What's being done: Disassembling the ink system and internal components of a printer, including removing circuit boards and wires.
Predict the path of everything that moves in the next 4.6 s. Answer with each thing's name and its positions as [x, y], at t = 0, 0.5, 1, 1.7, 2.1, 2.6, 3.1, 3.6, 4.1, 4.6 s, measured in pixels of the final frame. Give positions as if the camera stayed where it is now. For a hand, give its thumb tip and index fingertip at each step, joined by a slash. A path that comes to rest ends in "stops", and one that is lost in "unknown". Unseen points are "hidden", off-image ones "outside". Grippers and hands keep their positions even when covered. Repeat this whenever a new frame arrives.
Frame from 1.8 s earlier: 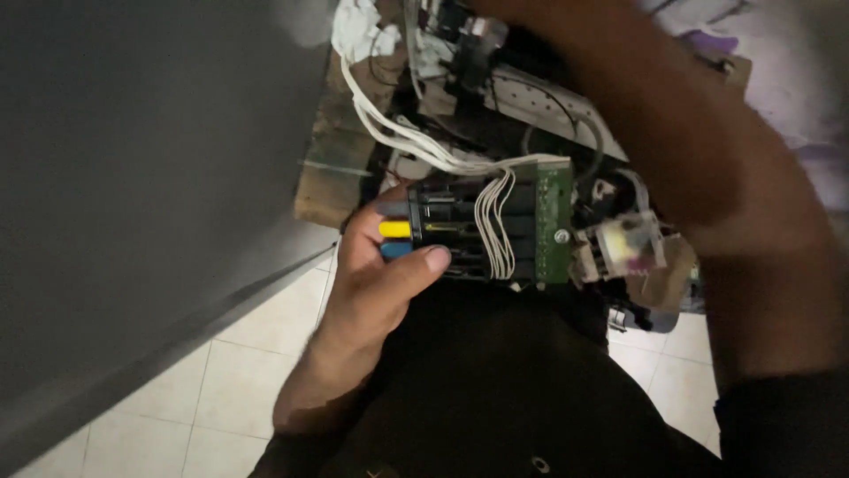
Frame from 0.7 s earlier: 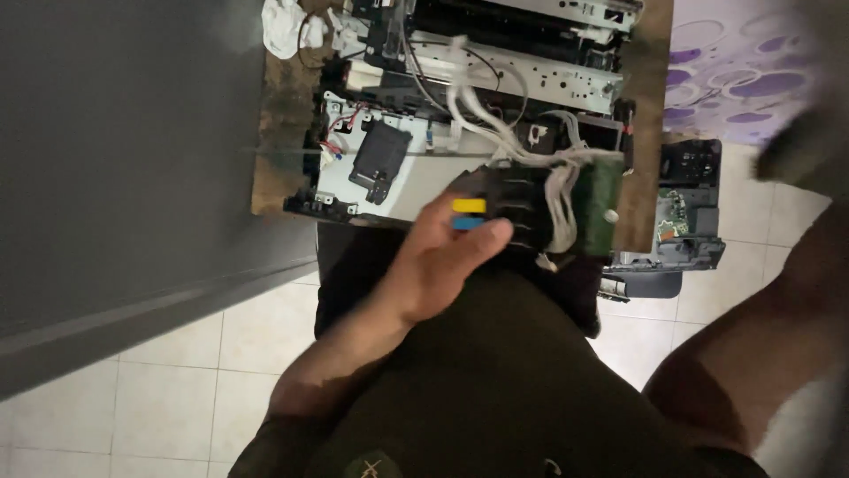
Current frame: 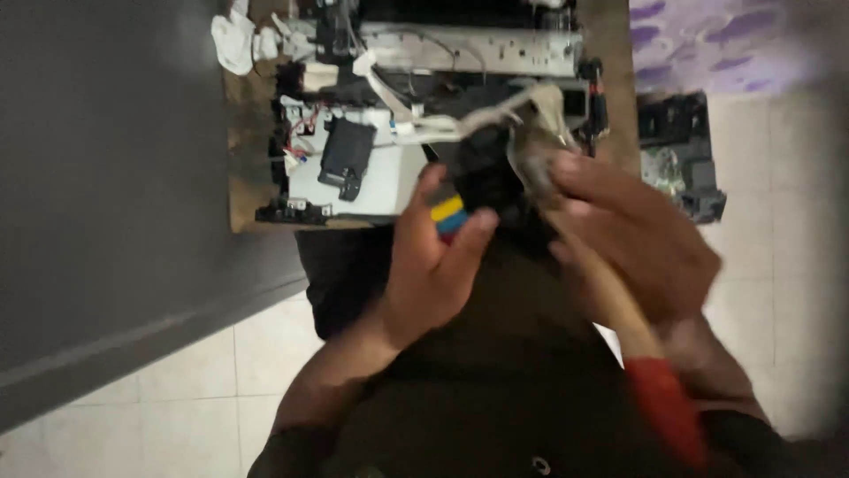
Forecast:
black ink cartridge holder with colored tabs, circuit boards and white wires: [497, 166] [463, 180] [502, 207] [501, 240] [504, 227] [502, 233] [500, 224] [506, 234] [503, 224] [491, 222]
wooden paintbrush with red handle tip: [604, 285] [620, 253] [749, 204] [565, 172] [622, 153] [600, 191] [594, 174] [619, 148] [601, 164] [583, 185]
left hand: [487, 215]/[483, 192] [491, 201]/[450, 168] [507, 236]/[485, 190] [504, 278]/[502, 225] [504, 272]/[506, 215] [508, 266]/[504, 214] [509, 254]/[499, 200] [507, 266]/[508, 208] [489, 270]/[479, 166] [486, 238]/[472, 155]
right hand: [591, 233]/[572, 200] [550, 222]/[551, 185] [761, 137]/[776, 151] [519, 214]/[516, 197] [562, 177]/[561, 167] [548, 230]/[533, 179] [560, 191]/[537, 173] [577, 184]/[567, 195] [553, 200]/[532, 189] [540, 226]/[534, 209]

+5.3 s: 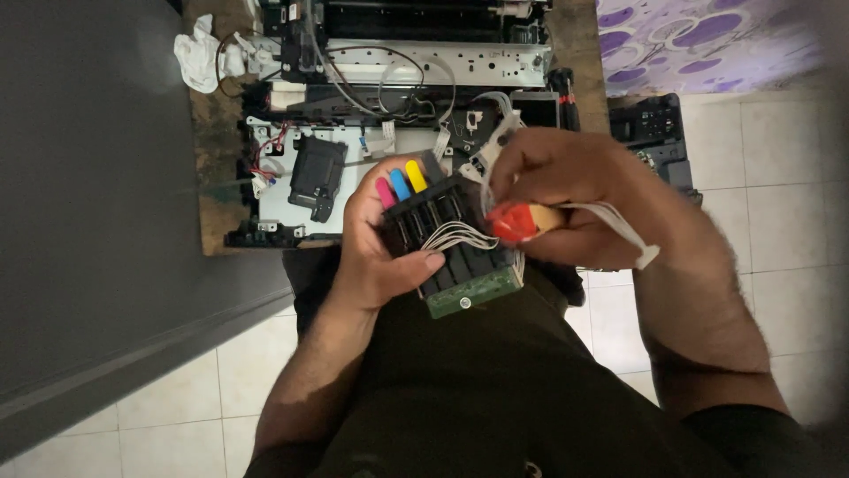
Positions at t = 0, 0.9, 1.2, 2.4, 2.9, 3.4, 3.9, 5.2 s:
black ink cartridge holder with colored tabs, circuit boards and white wires: [450, 242] [440, 247] [438, 242] [430, 239] [432, 245] [426, 244] [435, 237] [428, 239]
wooden paintbrush with red handle tip: [537, 220] [544, 265] [542, 264] [524, 274] [524, 258] [534, 277] [527, 277] [514, 231]
left hand: [439, 255]/[428, 168] [422, 254]/[431, 170] [430, 258]/[431, 165] [430, 245]/[428, 172] [438, 240]/[429, 175] [425, 229]/[427, 171] [442, 221]/[438, 169] [441, 236]/[426, 175]
right hand: [501, 245]/[497, 226] [518, 265]/[491, 252] [510, 270]/[492, 261] [497, 269]/[477, 263] [499, 263]/[484, 254] [482, 261]/[479, 262] [506, 271]/[481, 248] [467, 244]/[467, 238]

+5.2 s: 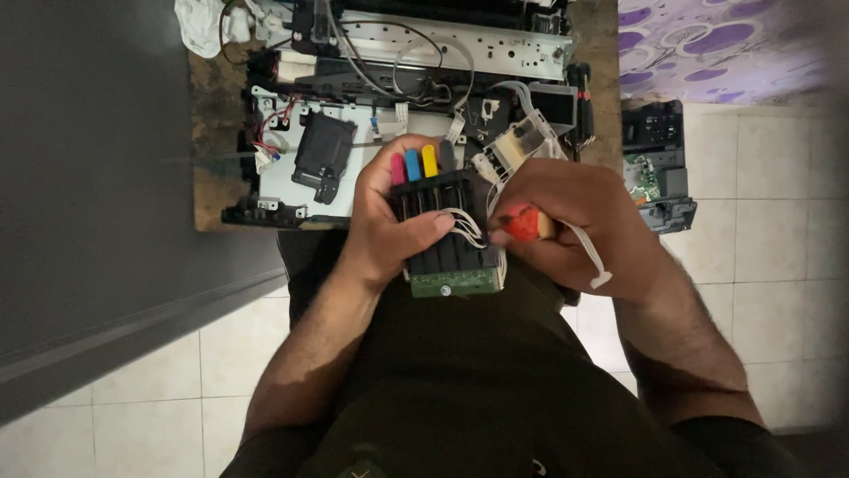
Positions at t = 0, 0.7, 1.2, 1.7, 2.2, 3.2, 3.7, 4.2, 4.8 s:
black ink cartridge holder with colored tabs, circuit boards and white wires: [444, 227] [450, 227] [441, 220] [444, 220] [447, 217] [491, 190] [460, 148] [479, 169] [472, 166]
wooden paintbrush with red handle tip: [537, 224] [539, 228] [544, 223] [538, 236] [544, 237] [581, 176] [697, 123] [617, 215] [585, 212]
left hand: [459, 225]/[446, 160] [474, 233]/[455, 166] [446, 214]/[437, 161] [451, 218]/[440, 160] [469, 218]/[448, 154] [464, 259]/[454, 133] [444, 207]/[414, 108] [476, 229]/[409, 121] [477, 227]/[415, 149]
right hand: [488, 235]/[487, 229] [495, 236]/[495, 232] [491, 230]/[496, 218] [498, 227]/[494, 222] [505, 235]/[495, 226] [534, 179]/[527, 163] [648, 95]/[675, 58] [552, 236]/[564, 161] [515, 236]/[545, 155]

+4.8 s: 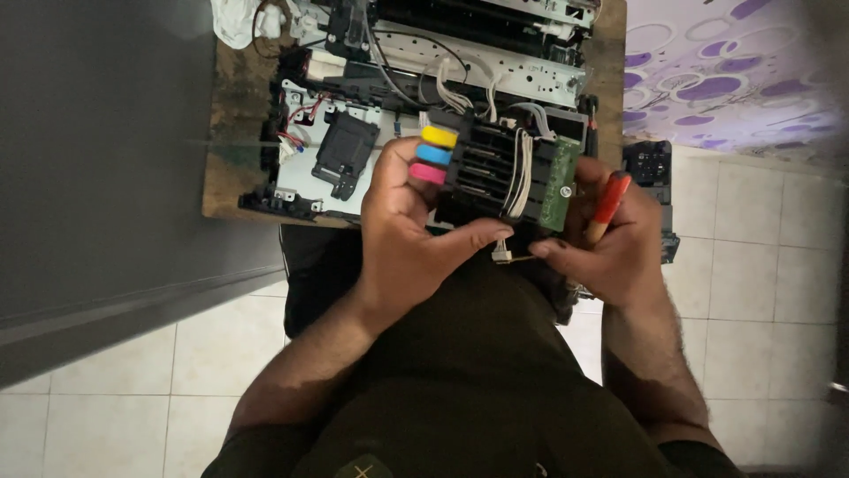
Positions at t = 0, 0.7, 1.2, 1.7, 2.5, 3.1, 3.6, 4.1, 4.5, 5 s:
black ink cartridge holder with colored tabs, circuit boards and white wires: [504, 173] [519, 181] [502, 199] [502, 200] [504, 202] [498, 202] [490, 202] [498, 186] [499, 178] [487, 170]
wooden paintbrush with red handle tip: [597, 228] [604, 258] [599, 248] [593, 234] [588, 235] [585, 234] [583, 213] [728, 196] [629, 247] [597, 236]
left hand: [505, 231]/[450, 152] [514, 242]/[480, 156] [510, 256]/[483, 151] [503, 238]/[489, 152] [503, 241]/[494, 150] [499, 246]/[487, 142] [498, 246]/[484, 137] [487, 241]/[471, 140] [477, 233]/[470, 137] [480, 225]/[456, 128]
right hand: [529, 246]/[563, 173] [549, 236]/[542, 191] [537, 250]/[537, 226] [532, 243]/[536, 228] [552, 232]/[531, 245] [547, 231]/[532, 242] [539, 217]/[524, 216] [695, 182]/[673, 137] [571, 253]/[574, 195] [532, 239]/[552, 176]

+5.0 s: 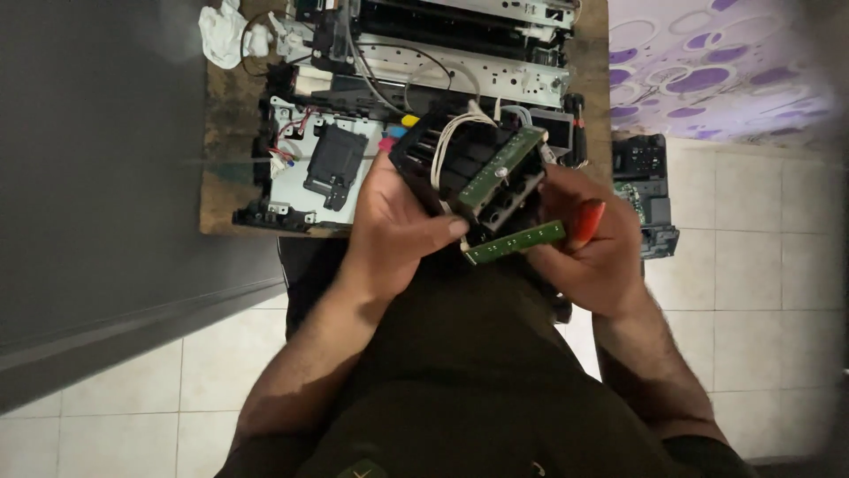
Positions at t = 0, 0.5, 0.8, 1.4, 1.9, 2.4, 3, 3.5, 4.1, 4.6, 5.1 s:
black ink cartridge holder with colored tabs, circuit boards and white wires: [470, 173] [453, 160] [455, 162] [469, 179] [468, 167] [380, 184] [368, 198] [361, 178] [380, 187] [408, 156] [412, 138]
wooden paintbrush with red handle tip: [581, 232] [605, 239] [568, 273] [725, 278] [666, 213] [767, 186] [613, 169] [590, 115] stops
translucent ink-stained damper unit: [535, 158] [535, 158] [535, 158] [535, 158] [535, 158] [535, 158] [535, 158] [535, 158] [526, 153] [542, 119] [567, 128]
left hand: [464, 227]/[438, 133] [464, 225]/[409, 120] [463, 219]/[416, 127] [445, 224]/[438, 120] [454, 213]/[440, 118] [377, 223]/[357, 129] [333, 229]/[305, 161] [342, 200]/[314, 143] [354, 199]/[323, 143] [398, 185]/[376, 114] [403, 167]/[378, 95]
right hand: [518, 238]/[534, 175] [526, 237]/[541, 195] [499, 285]/[521, 252] [722, 303]/[753, 245] [771, 141]/[729, 167] [763, 182]/[777, 175] [615, 122]/[608, 128] [613, 130]/[616, 126] [540, 220]/[553, 127] [550, 160]/[553, 98] [567, 140]/[558, 120]

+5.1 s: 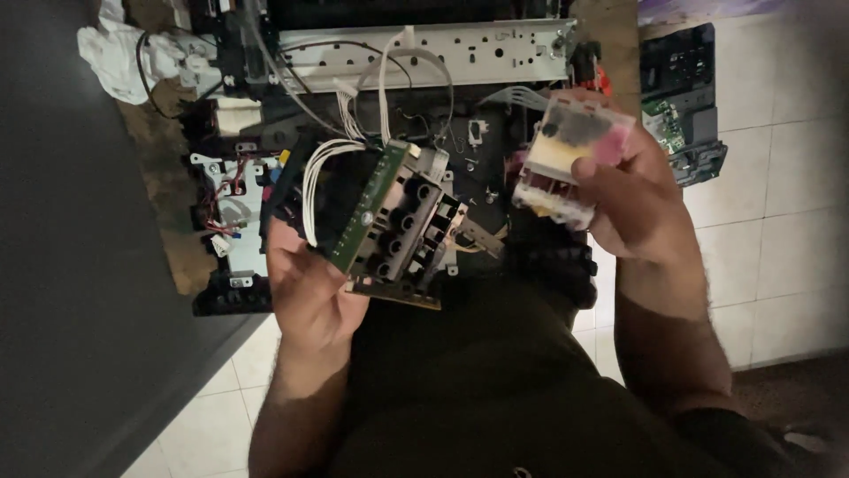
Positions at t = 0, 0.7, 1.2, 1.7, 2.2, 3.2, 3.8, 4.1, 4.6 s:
black ink cartridge holder with colored tabs, circuit boards and white wires: [365, 212] [408, 202] [414, 194] [431, 190] [452, 189] [437, 176] [441, 176] [440, 175] [450, 180]
translucent ink-stained damper unit: [573, 157] [586, 162] [591, 161] [577, 156] [569, 159] [543, 147] [543, 160] stops
left hand: [359, 258]/[310, 163] [390, 253]/[352, 224] [408, 253]/[336, 170] [432, 234]/[398, 189] [460, 232]/[406, 184] [436, 213]/[383, 167] [443, 218]/[381, 162] [444, 219]/[383, 167] [450, 214]/[386, 153]
right hand: [575, 155]/[563, 115] [628, 168]/[570, 118] [621, 213]/[552, 129] [581, 218]/[552, 120] [547, 227]/[568, 100] [507, 239]/[541, 179] [516, 224]/[528, 207] [521, 219]/[523, 206] [510, 222]/[515, 212]

